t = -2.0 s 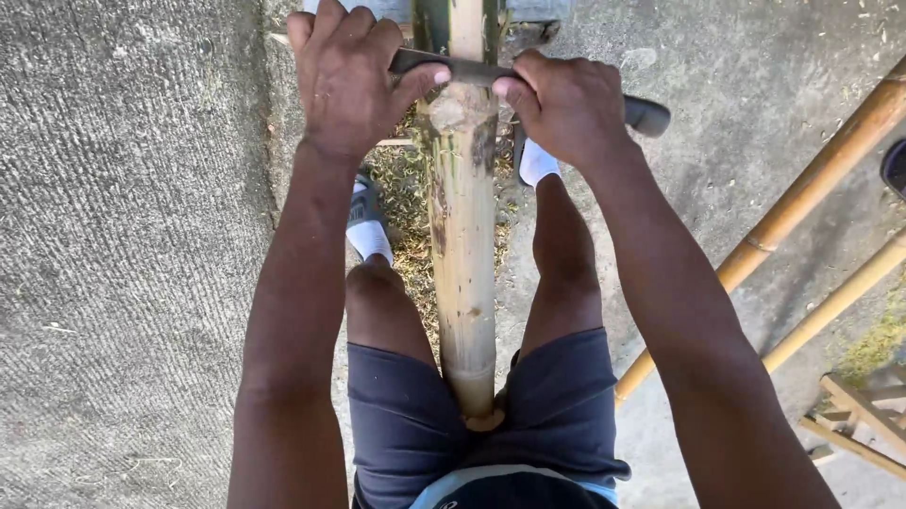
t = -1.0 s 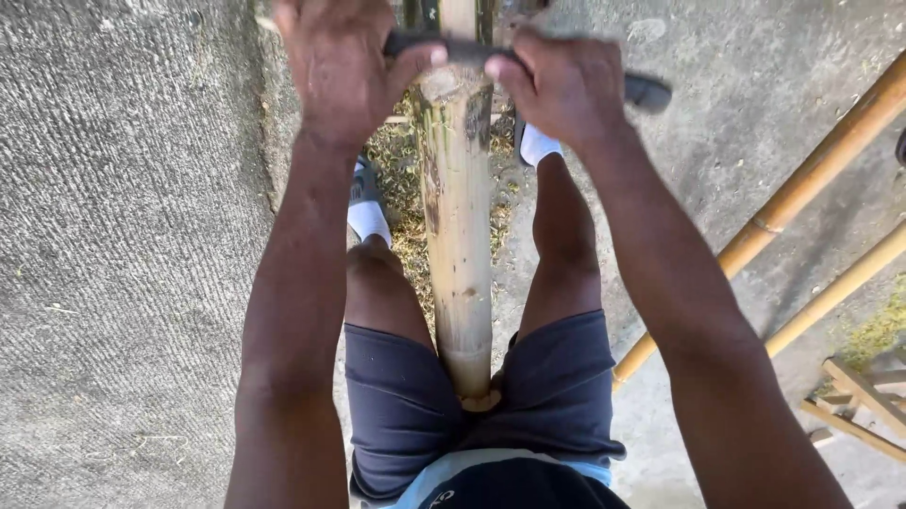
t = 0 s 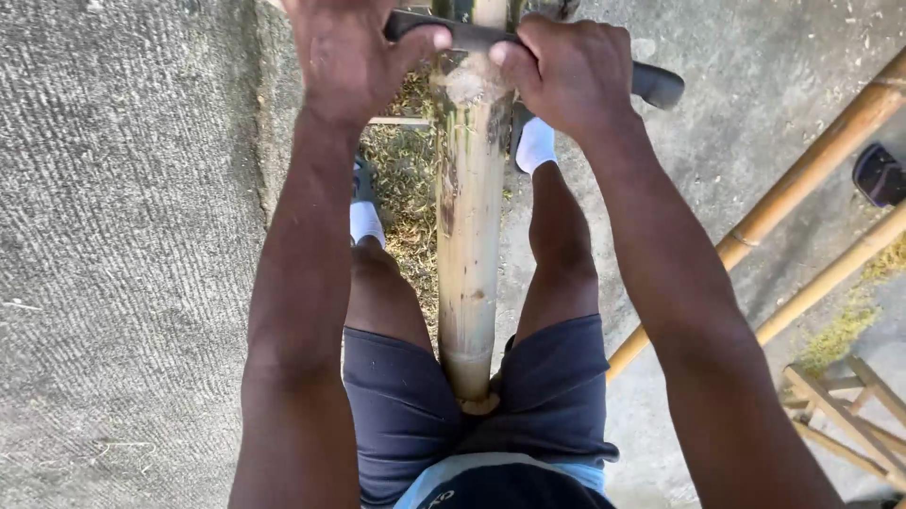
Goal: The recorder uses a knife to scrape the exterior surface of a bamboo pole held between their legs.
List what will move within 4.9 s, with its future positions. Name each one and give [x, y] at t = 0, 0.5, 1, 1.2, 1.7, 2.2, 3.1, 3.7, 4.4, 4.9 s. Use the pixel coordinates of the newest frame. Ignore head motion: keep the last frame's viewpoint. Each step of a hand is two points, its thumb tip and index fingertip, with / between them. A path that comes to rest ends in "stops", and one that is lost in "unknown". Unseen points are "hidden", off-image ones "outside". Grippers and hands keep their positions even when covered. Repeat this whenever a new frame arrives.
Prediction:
long knife with black handle: [476, 38] [483, 32] [487, 55] [489, 71] [489, 76] [490, 27] [485, 150] [502, 108] [495, 120] [497, 107]
left hand: [457, 59]/[414, 36] [461, 66]/[420, 31] [458, 75]/[414, 40] [463, 65]/[412, 36] [461, 69]/[412, 37] [459, 55]/[407, 36] [440, 156]/[406, 142] [409, 123]/[386, 140] [391, 148]/[386, 147] [388, 112]/[377, 135]
right hand: [500, 54]/[540, 72] [507, 63]/[541, 78] [506, 73]/[533, 84] [505, 88]/[532, 101] [503, 91]/[526, 103] [506, 65]/[534, 83] [500, 160]/[523, 154] [539, 86]/[563, 97] [550, 95]/[555, 105] [544, 91]/[557, 108]

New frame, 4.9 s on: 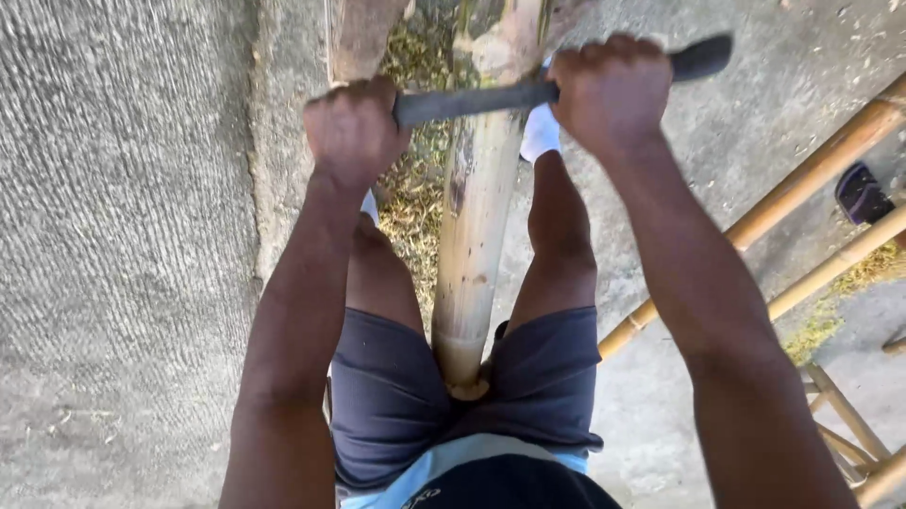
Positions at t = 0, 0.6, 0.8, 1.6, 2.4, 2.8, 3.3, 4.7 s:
long knife with black handle: [512, 96] [507, 112] [519, 87] [516, 104] [519, 87] [522, 69] [522, 104] [516, 97]
left hand: [397, 92]/[383, 116] [395, 120]/[390, 133] [403, 97]/[392, 111] [393, 99]/[384, 121] [430, 138]/[415, 130] [424, 135]/[409, 122] [448, 148]/[404, 84] [444, 113]/[397, 89]
right hand: [563, 83]/[575, 102] [571, 79]/[577, 99] [573, 69]/[575, 78] [571, 70]/[570, 81] [571, 51]/[569, 39] [576, 47]/[575, 46] [578, 76]/[585, 96] [573, 99]/[584, 100]

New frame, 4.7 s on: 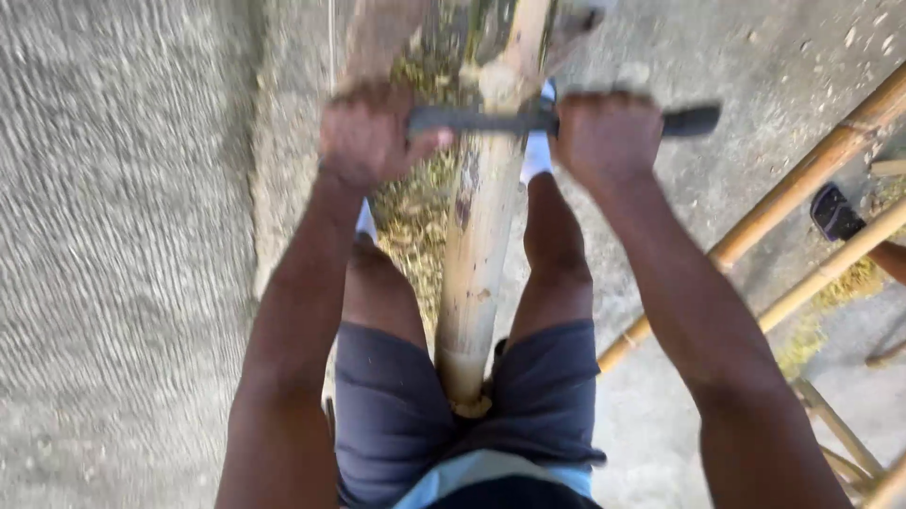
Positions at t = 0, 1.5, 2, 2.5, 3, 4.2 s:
long knife with black handle: [512, 123] [499, 174] [513, 109] [502, 209] [512, 92] [503, 175]
left hand: [445, 136]/[400, 114] [440, 188]/[394, 170] [457, 125]/[397, 106] [449, 219]/[398, 197] [464, 116]/[397, 90] [465, 184]/[398, 164]
right hand: [564, 127]/[575, 127] [549, 160]/[557, 164] [566, 103]/[573, 108] [546, 190]/[552, 201] [566, 103]/[568, 97] [536, 155]/[541, 166]

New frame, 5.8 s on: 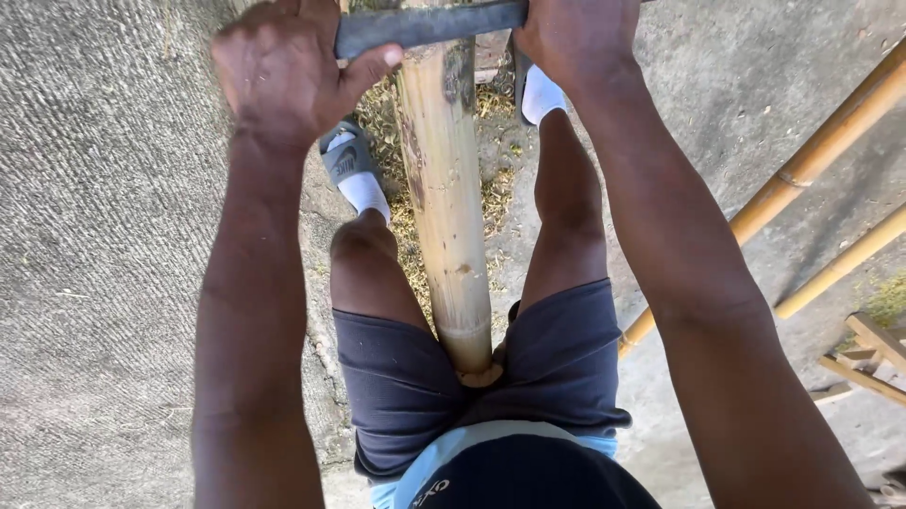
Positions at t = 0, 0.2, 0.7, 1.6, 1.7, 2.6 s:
long knife with black handle: [464, 20] [468, 60] [478, 176] [473, 215] [473, 197] [474, 48]
left hand: [400, 64]/[320, 37] [405, 93]/[328, 81] [421, 214]/[374, 198] [424, 251]/[381, 227] [421, 226]/[374, 208] unknown
right hand: [529, 28]/[537, 7] [526, 48]/[530, 35] [528, 141]/[538, 148] [526, 196]/[536, 200] [517, 173]/[534, 181] [536, 35]/[540, 29]

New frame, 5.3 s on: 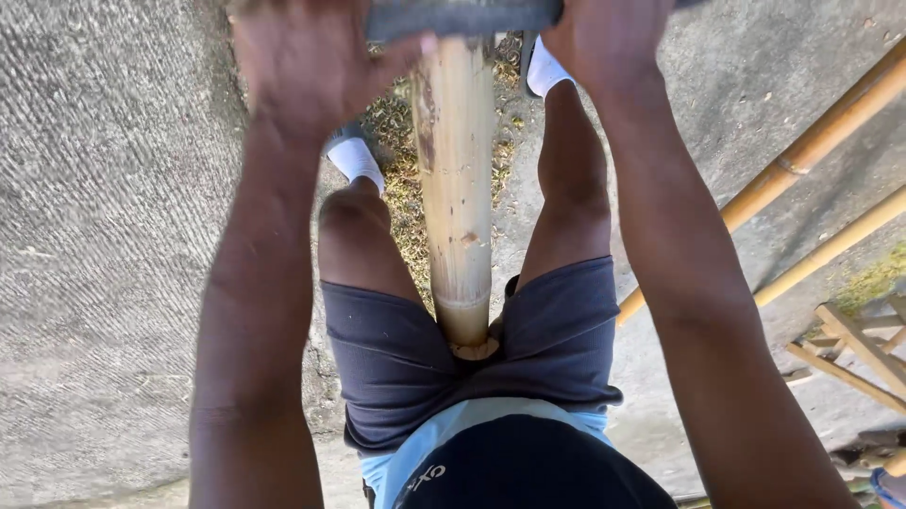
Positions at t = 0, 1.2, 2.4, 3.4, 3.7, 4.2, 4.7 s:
long knife with black handle: [488, 14] [495, 88] [457, 99] [459, 91] [535, 30] [577, 21] hidden
thick scraped bamboo pole: [454, 127] [454, 127] [456, 142] [457, 124] [462, 114] [461, 120] [465, 106]
left hand: [432, 75]/[351, 67] [424, 123]/[388, 112] [485, 210]/[404, 160] [491, 186]/[408, 154] [492, 183]/[411, 151] [493, 188]/[413, 154] [496, 144]/[401, 114]
right hand: [562, 36]/[558, 30] [551, 38]/[570, 57] [548, 120]/[588, 105] [536, 102]/[575, 91] [535, 93]/[570, 86] [548, 76]/[582, 77] [553, 50]/[577, 57]

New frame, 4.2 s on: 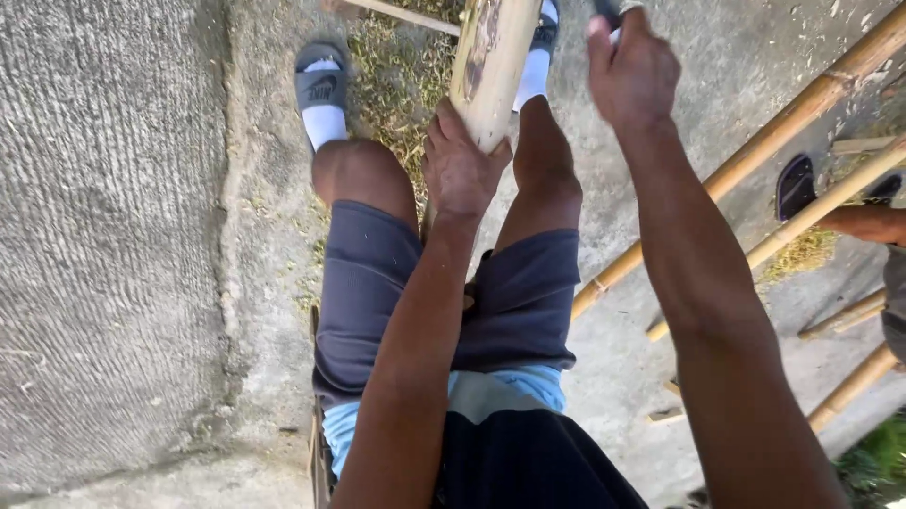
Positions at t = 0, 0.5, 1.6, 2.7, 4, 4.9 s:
long knife with black handle: [604, 9] hidden [478, 54] [515, 40] [611, 40] [643, 28]
thick scraped bamboo pole: [488, 78] [499, 62] [503, 39] [500, 60] [504, 54] [494, 44]
left hand: [506, 147]/[438, 101] [520, 103]/[442, 53] [522, 92]/[444, 45] [525, 93]/[448, 44] [525, 90]/[447, 41] [517, 88]/[437, 43]
right hand: [574, 51]/[596, 62] [584, 27]/[599, 40] [562, 58]/[586, 52] [561, 81]/[589, 69] [577, 54]/[606, 59] [618, 49]/[641, 42]

